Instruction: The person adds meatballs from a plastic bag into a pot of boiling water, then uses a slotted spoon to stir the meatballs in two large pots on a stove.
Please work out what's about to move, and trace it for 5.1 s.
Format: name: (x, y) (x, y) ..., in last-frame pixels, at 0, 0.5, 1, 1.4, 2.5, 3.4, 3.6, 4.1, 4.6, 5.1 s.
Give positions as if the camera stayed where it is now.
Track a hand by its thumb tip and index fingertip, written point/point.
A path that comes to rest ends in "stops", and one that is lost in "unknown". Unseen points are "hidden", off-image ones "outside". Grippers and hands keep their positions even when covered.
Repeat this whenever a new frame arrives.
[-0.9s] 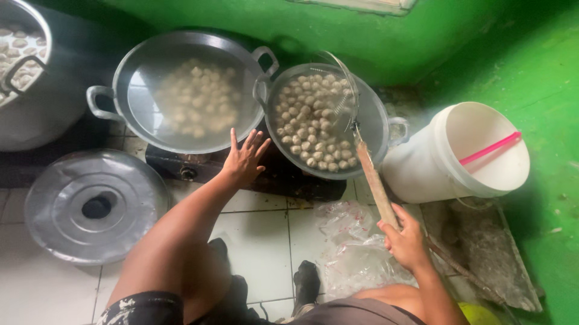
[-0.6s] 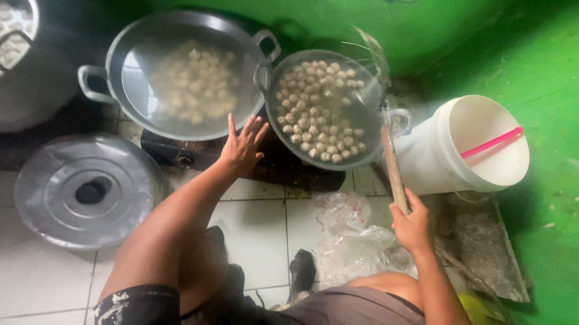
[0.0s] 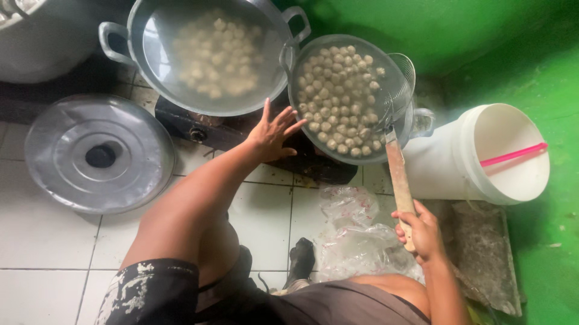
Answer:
wire skimmer with wooden handle: (393, 146) (395, 138) (421, 139) (401, 149) (417, 135) (392, 139) (393, 136) (419, 135) (394, 145) (390, 138)
left hand: (297, 153)/(306, 118) (300, 153)/(306, 117) (294, 152)/(298, 115) (293, 152)/(297, 115) (290, 152)/(295, 117) (308, 167)/(314, 143) (311, 170)/(321, 142) (294, 149)/(301, 120) (287, 147)/(291, 118) (305, 156)/(312, 127)
right hand: (401, 214)/(398, 205) (400, 217)/(400, 205) (409, 209)/(418, 196) (403, 211)/(400, 205) (407, 209)/(412, 196) (399, 215)/(396, 200) (399, 214)/(396, 201) (407, 207)/(407, 199) (397, 213)/(396, 202) (397, 217)/(394, 207)

